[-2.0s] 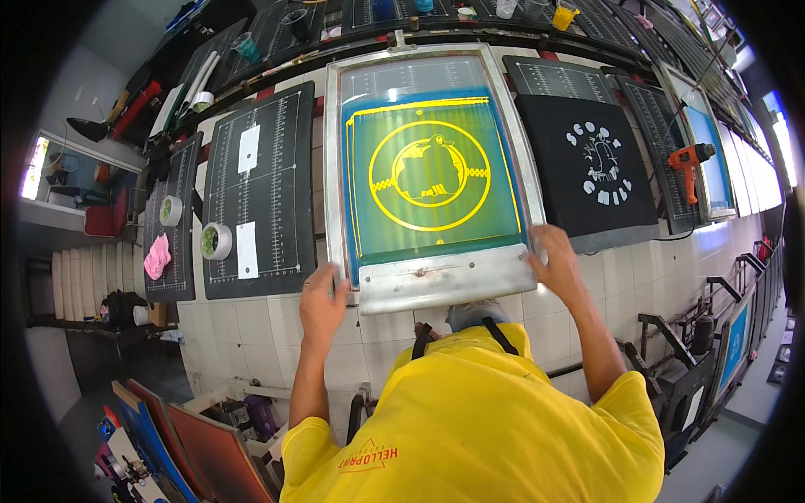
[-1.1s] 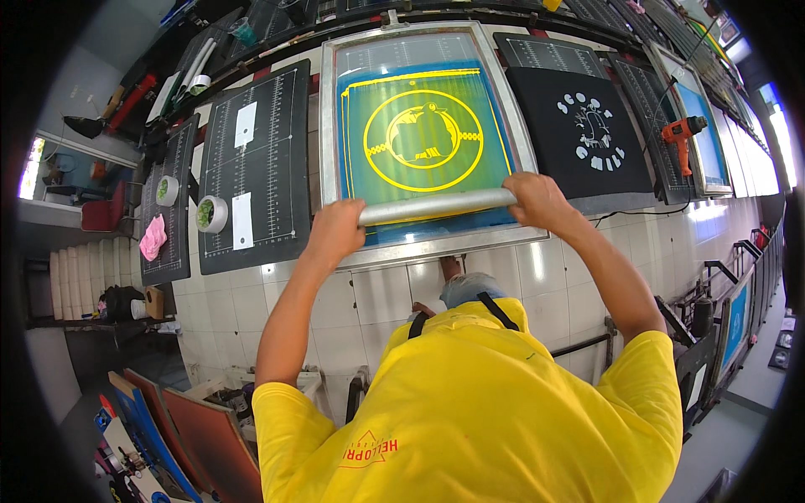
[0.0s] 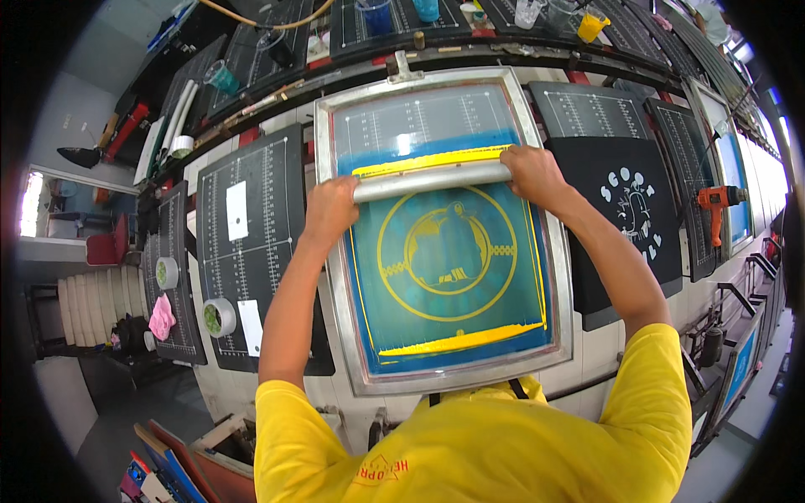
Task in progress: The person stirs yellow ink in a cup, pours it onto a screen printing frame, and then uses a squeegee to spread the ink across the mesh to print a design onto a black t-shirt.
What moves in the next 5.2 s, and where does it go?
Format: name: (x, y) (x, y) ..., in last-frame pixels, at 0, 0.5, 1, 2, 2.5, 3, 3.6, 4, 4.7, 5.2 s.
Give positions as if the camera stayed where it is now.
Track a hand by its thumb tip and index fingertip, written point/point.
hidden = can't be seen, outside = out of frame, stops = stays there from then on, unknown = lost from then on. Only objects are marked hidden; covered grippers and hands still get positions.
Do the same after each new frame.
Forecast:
aluminum squeegee with green blade: (431, 180) (441, 241) (461, 362) (429, 182) (438, 236) (459, 354) (455, 351) (455, 356) (452, 354) (471, 372)
left hand: (349, 204)/(357, 190) (348, 269)/(357, 253) (383, 382)/(390, 372) (346, 202)/(354, 189) (342, 269)/(350, 250) (381, 381)/(388, 368) (347, 356)/(340, 344) (337, 339)/(337, 345) (327, 336)/(333, 342) (338, 358)/(343, 356)
right hand: (515, 178)/(510, 166) (535, 236)/(532, 229) (544, 359)/(539, 353) (512, 177)/(507, 166) (535, 235)/(533, 229) (530, 359)/(530, 350) (566, 311)/(571, 297) (565, 295)/(563, 294) (561, 290)/(557, 286) (582, 299)/(575, 293)

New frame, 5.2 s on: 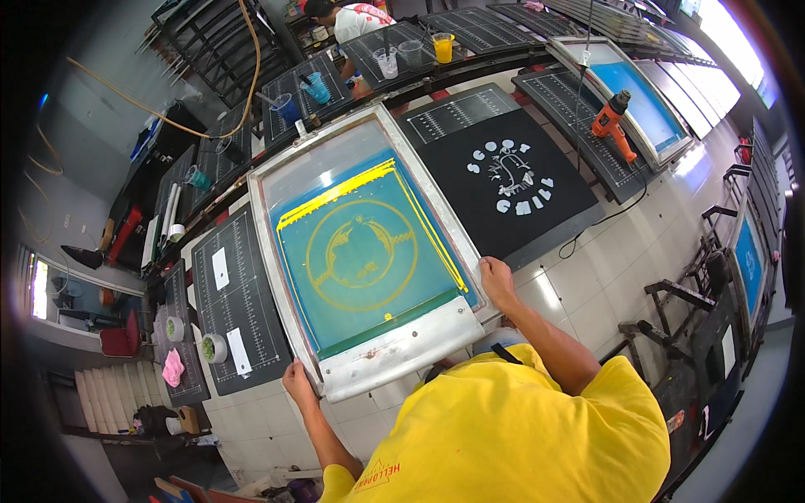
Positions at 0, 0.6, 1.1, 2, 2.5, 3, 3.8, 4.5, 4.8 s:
aluminum squeegee with green blade: (401, 348) (542, 281) (559, 262) (545, 257) (546, 258) (545, 258) (547, 253) (544, 250) (550, 232)
screen printing frame with yellow circular design: (358, 239) (487, 182) (506, 172) (497, 170) (500, 170) (499, 169) (504, 167) (509, 170) (509, 171)
left hand: (297, 359)/(304, 360) (441, 305)/(442, 307) (465, 284)/(465, 290) (452, 277)/(451, 283) (451, 275)/(452, 283) (450, 277)/(449, 288) (456, 268)/(454, 277) (555, 286)/(556, 289) (547, 265)/(562, 268)
right hand: (484, 259)/(482, 260) (599, 201)/(597, 203) (607, 190)/(604, 193) (595, 189)/(592, 191) (597, 189)/(592, 191) (594, 190)/(590, 193) (596, 179)/(591, 173) (587, 245)/(566, 234) (573, 228)/(560, 215)

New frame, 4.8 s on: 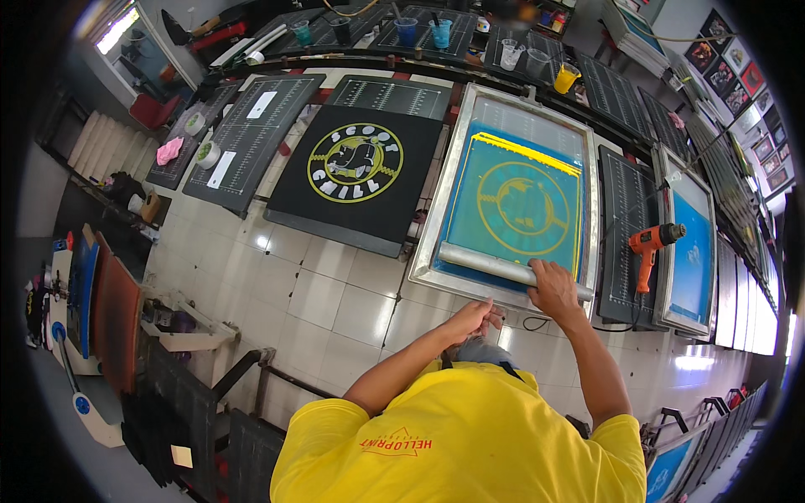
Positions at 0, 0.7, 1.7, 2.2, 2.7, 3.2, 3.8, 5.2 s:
aluminum squeegee with green blade: (513, 272) (541, 212) (535, 152) (524, 238) (524, 266) (524, 252) (533, 155) (508, 293)
left hand: (491, 300)/(502, 315) (502, 316)/(501, 334) (496, 319)/(489, 336) (497, 314)/(492, 330) (499, 310)/(495, 326) (496, 316)/(490, 332) stops
right hand: (537, 289)/(534, 267) (559, 228)/(562, 213) (548, 164)/(548, 152) (540, 250)/(543, 243) (543, 280)/(547, 265) (544, 267)/(544, 256) (545, 168)/(545, 156) (516, 321)/(527, 294)

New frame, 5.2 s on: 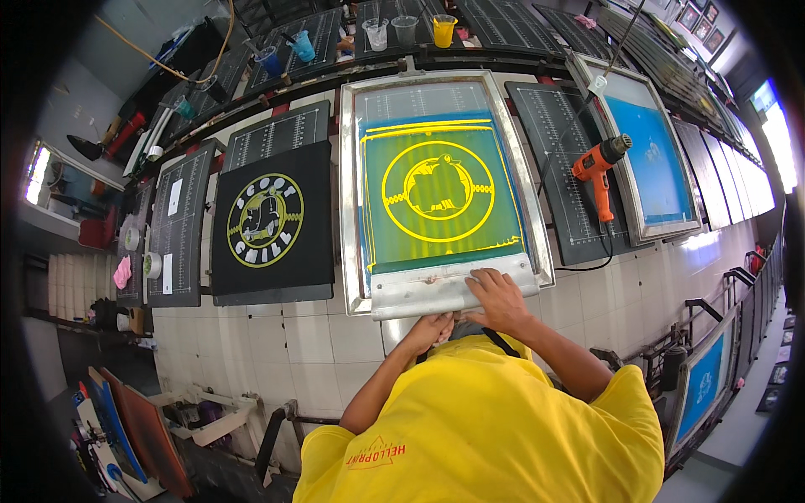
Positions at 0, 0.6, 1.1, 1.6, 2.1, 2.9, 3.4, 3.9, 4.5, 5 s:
aluminum squeegee with green blade: (454, 285) (453, 285) (454, 289) (452, 287) (453, 266) (432, 118) (432, 124) (431, 120) (433, 117) (443, 188)
left hand: (453, 315)/(455, 325) (344, 281)/(343, 280) (341, 282)/(339, 278) (363, 315)/(368, 325) (448, 302)/(465, 311) (457, 305)/(462, 323) (458, 311)/(464, 328) (462, 310)/(470, 328) (460, 313)/(462, 333) (460, 309)/(457, 332)
right hand: (473, 311)/(472, 280) (546, 232)/(545, 226) (545, 232)/(543, 227) (502, 285)/(499, 258) (484, 275)/(482, 260) (457, 131)/(456, 115) (457, 133)/(452, 119) (456, 129)/(452, 114) (455, 125)/(451, 111) (473, 196)/(470, 183)

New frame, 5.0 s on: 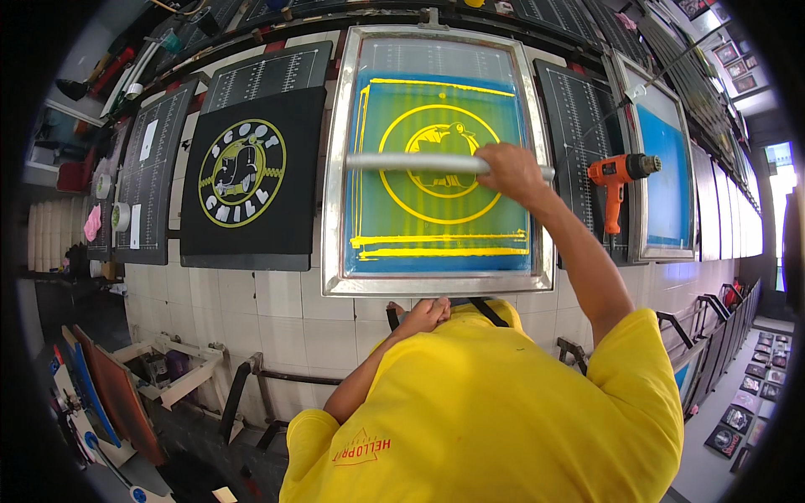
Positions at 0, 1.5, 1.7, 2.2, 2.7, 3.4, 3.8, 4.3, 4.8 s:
aluminum squeegee with green blade: (449, 163) (446, 259) (445, 257) (443, 259) (442, 258) (437, 107) (438, 115) (442, 279) (437, 201)
left hand: (446, 296)/(439, 320) (441, 291)/(442, 305) (435, 300)/(435, 299) (366, 273)/(371, 258) (366, 258)/(375, 244) (363, 108)/(375, 98) (354, 121)/(364, 110) (358, 285)/(371, 269) (354, 208)/(368, 191)
right hand: (481, 178)/(481, 163) (477, 273)/(479, 259) (475, 271)/(477, 256) (519, 264)/(516, 257) (518, 259)/(517, 252) (506, 119)/(502, 112) (512, 128)/(509, 120) (518, 281)/(517, 275) (512, 213)/(510, 203)

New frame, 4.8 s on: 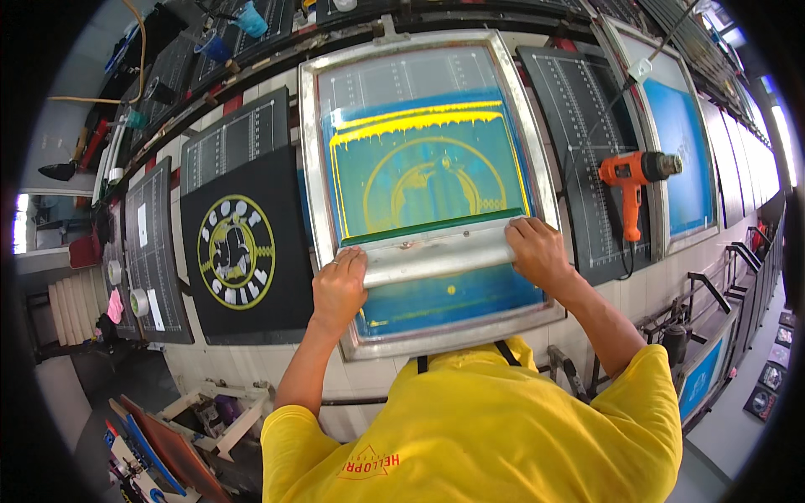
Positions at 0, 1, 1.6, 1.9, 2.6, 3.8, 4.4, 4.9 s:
aluminum squeegee with green blade: (436, 250) (429, 212) (450, 307) (434, 227) (415, 128) (452, 318) (450, 311) (450, 309)
left hand: (353, 275)/(362, 257) (339, 237)/(345, 225) (374, 324)/(379, 314) (350, 250)/(358, 235) (330, 153)/(335, 144) (403, 355)/(389, 328) (331, 304)/(329, 300) (329, 303)/(331, 302)
right hand: (520, 247)/(516, 239) (518, 202)/(517, 195) (531, 298)/(528, 294) (518, 223)/(515, 218) (497, 125)/(493, 116) (522, 322)/(531, 294) (560, 250)/(558, 244) (559, 239)/(557, 233)

